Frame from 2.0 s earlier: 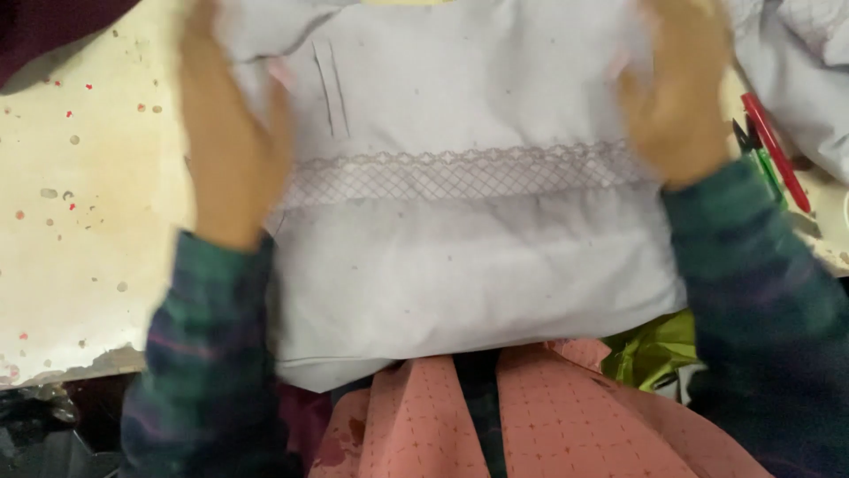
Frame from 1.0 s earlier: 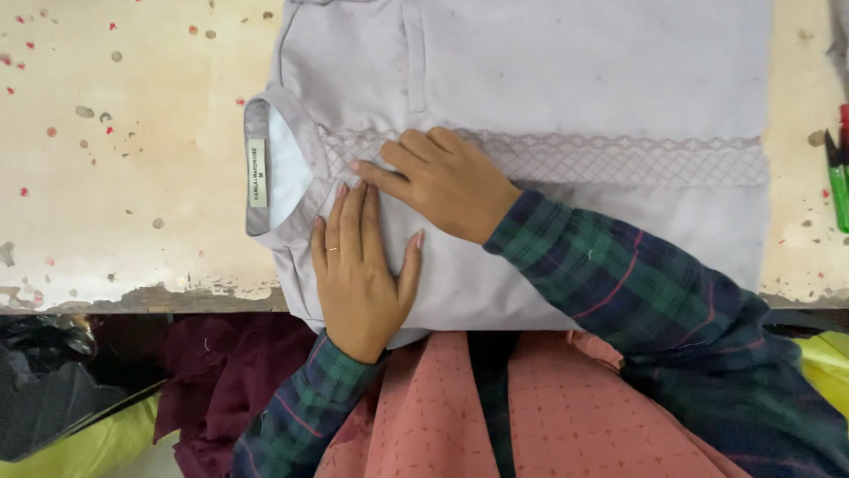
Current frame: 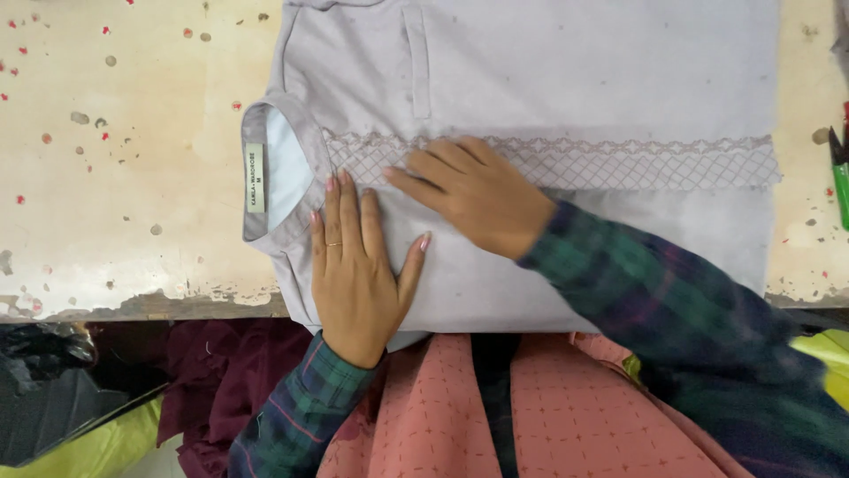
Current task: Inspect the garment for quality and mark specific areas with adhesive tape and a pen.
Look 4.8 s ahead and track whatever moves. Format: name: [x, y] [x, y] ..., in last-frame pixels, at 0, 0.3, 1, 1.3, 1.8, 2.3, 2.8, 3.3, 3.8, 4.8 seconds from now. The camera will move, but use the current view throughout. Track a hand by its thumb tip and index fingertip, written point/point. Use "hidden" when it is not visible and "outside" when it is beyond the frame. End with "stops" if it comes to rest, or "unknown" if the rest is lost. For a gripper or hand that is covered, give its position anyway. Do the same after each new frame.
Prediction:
light grey shirt with embroidered placket: [537, 162] [537, 162] [537, 162] [537, 162] [537, 162] [537, 162] [526, 168] [526, 170] [514, 172] [512, 175]
left hand: [430, 236]/[367, 190] [433, 225]/[366, 173] [438, 220]/[387, 171] [439, 221]/[387, 172] [437, 218]/[384, 173] [600, 236]/[588, 172] [726, 212]/[754, 192] [767, 168]/[788, 157] [759, 140]/[773, 128] [766, 149]/[776, 155]
right hand: [439, 183]/[389, 174] [682, 194]/[626, 158] [783, 172]/[793, 170] [770, 181]/[784, 177] [780, 182]/[795, 184] [805, 200]/[795, 161] [800, 198]/[793, 168] [823, 137]/[810, 131] [793, 122]/[806, 105] [810, 146]/[790, 146]

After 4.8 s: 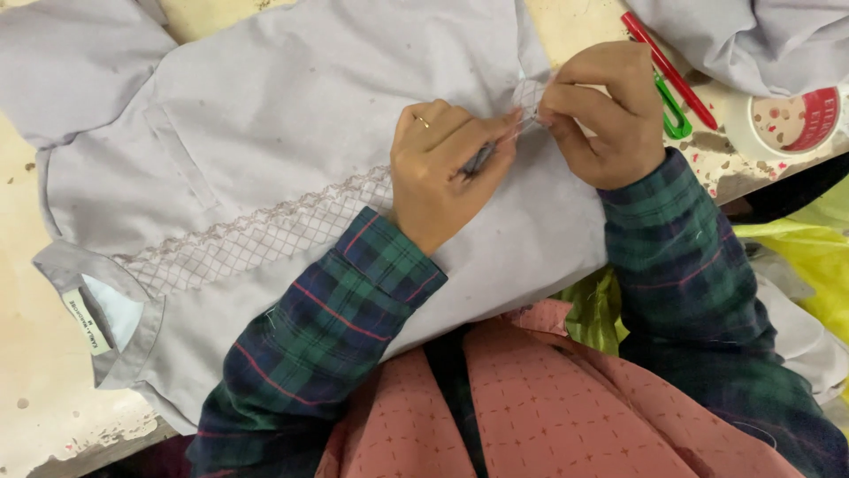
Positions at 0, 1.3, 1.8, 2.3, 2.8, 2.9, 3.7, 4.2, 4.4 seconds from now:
light grey shirt with embroidered placket: [342, 212] [342, 212] [345, 211] [341, 208] [339, 207] [339, 208] [337, 208] [358, 203] [360, 201]
left hand: [512, 123]/[516, 128] [513, 118]/[523, 113] [513, 116]/[523, 109] [524, 128]/[513, 158] [524, 131]/[504, 172] [524, 132]/[506, 172] [525, 129]/[499, 172] [548, 197]/[568, 143] [547, 197]/[557, 148]
right hand: [554, 102]/[543, 106] [525, 97]/[521, 94] [588, 60]/[587, 46] [587, 100]/[568, 125] [559, 111]/[549, 115] [553, 112]/[561, 95] [617, 71]/[581, 94] [601, 111]/[604, 115] [586, 119]/[592, 116]

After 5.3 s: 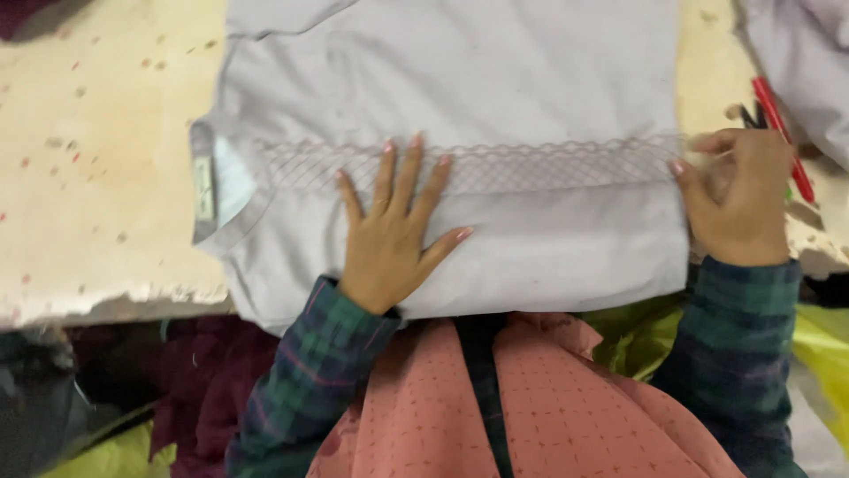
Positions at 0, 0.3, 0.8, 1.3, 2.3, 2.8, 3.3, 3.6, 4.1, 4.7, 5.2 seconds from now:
light grey shirt with embroidered placket: [458, 170] [448, 163] [448, 163] [448, 163] [476, 130] [477, 129] [472, 132] [473, 134] [471, 135] [472, 146] [472, 146]
left hand: [473, 232]/[447, 158] [453, 226]/[425, 164] [362, 219]/[325, 166] [362, 187]/[329, 126] stops
right hand: [683, 161]/[704, 146] [611, 180]/[630, 116] [640, 164]/[640, 111] [697, 145]/[710, 104] [694, 133]/[686, 126] [692, 118]/[707, 112] [694, 124]/[701, 125] [695, 131]/[695, 139] [696, 141]/[685, 137] [683, 162]/[723, 122] [682, 157]/[713, 122]

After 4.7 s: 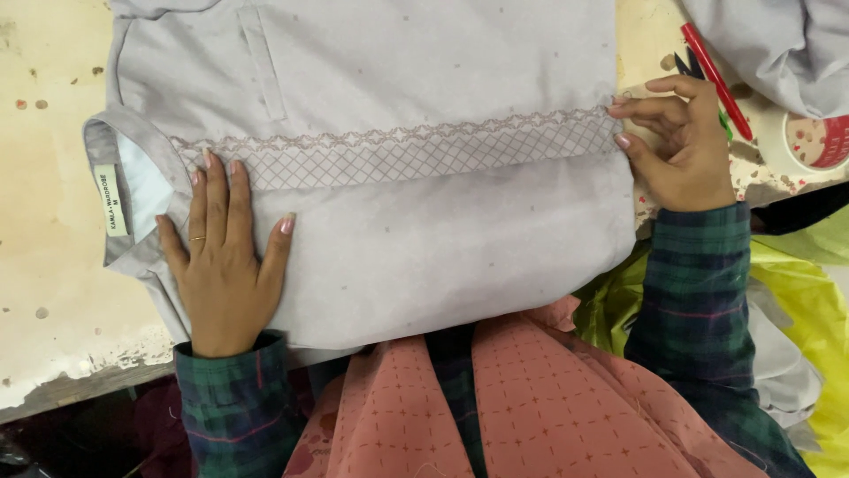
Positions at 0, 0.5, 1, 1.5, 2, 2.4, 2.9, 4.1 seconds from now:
light grey shirt with embroidered placket: [401, 154] [401, 154] [401, 154] [345, 187] [352, 112] outside [247, 47] [279, 66]
left hand: [288, 220]/[237, 164] [290, 219]/[237, 163] [246, 240]/[202, 169] [191, 375]/[196, 348] outside outside [279, 267]/[274, 225] [398, 292]/[352, 181]
right hand: [618, 137]/[650, 93] [616, 133]/[640, 93] [617, 166]/[594, 177] outside outside outside [458, 208]/[447, 178] [563, 117]/[559, 118]

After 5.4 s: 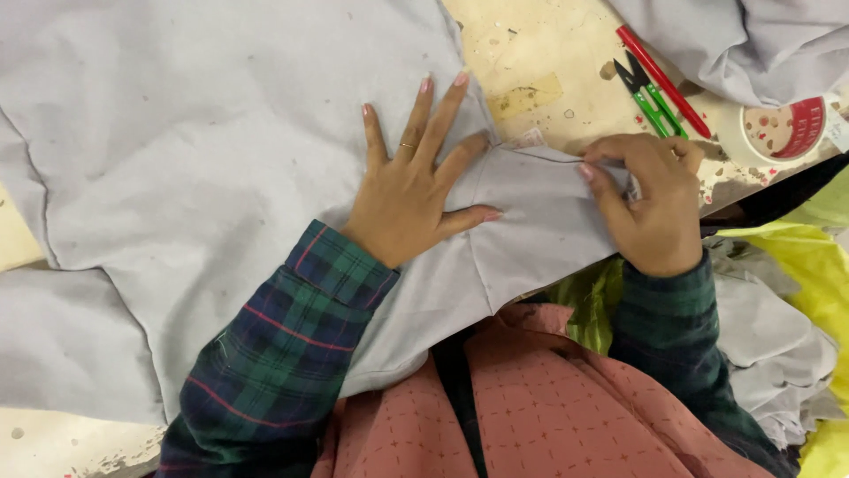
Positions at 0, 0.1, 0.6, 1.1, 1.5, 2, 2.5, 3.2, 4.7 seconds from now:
light grey shirt with embroidered placket: [232, 133] [235, 133] [234, 136] [234, 136] [231, 140] [260, 150] [255, 155] [89, 291] [89, 291]
roll of white tape with red core: [777, 131] [777, 131] [777, 131] [777, 131] [777, 131] hidden hidden hidden [477, 287]
left hand: [505, 216]/[482, 141] [506, 218]/[484, 137] [505, 217]/[481, 134] [506, 217]/[482, 135] [504, 220]/[483, 137] [455, 231]/[430, 151] [14, 331]/[2, 333] [313, 340]/[257, 288] [466, 379]/[479, 364]
right hand: [587, 165]/[590, 159] [585, 172]/[602, 152] [637, 151]/[649, 188] [618, 173]/[631, 164] [625, 177]/[646, 145] [499, 207]/[511, 136] [486, 203]/[503, 132] [518, 205]/[532, 135] [518, 330]/[517, 290]

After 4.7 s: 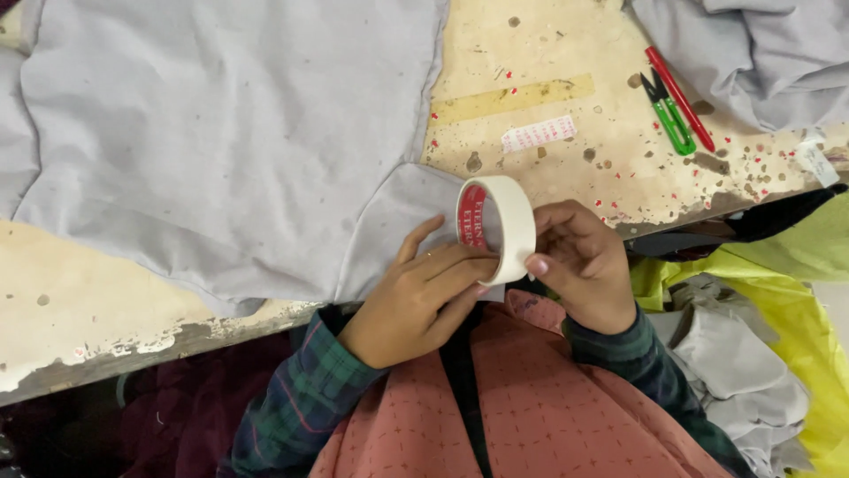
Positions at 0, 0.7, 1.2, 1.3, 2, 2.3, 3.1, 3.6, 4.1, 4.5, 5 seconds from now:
roll of white tape with red core: [495, 230] [469, 230] [473, 234] [472, 235] [471, 234] [455, 229] [469, 242] [459, 321] [465, 325] [461, 332] [454, 316]
left hand: [482, 284]/[495, 273] [491, 277]/[488, 263] [487, 284]/[490, 266] [487, 282]/[491, 265] [488, 281]/[491, 267] [475, 281]/[472, 266] [473, 292]/[486, 279] [448, 296]/[446, 323] [445, 288]/[440, 331] [444, 287]/[435, 328] [436, 267]/[433, 301]
right hand: [530, 256]/[532, 226] [504, 254]/[514, 235] [507, 258]/[517, 234] [509, 261]/[516, 238] [506, 265]/[519, 240] [505, 252]/[489, 216] [498, 285]/[498, 257] [483, 363]/[492, 304] [489, 357]/[492, 312] [492, 326]/[490, 322] [489, 309]/[484, 297]

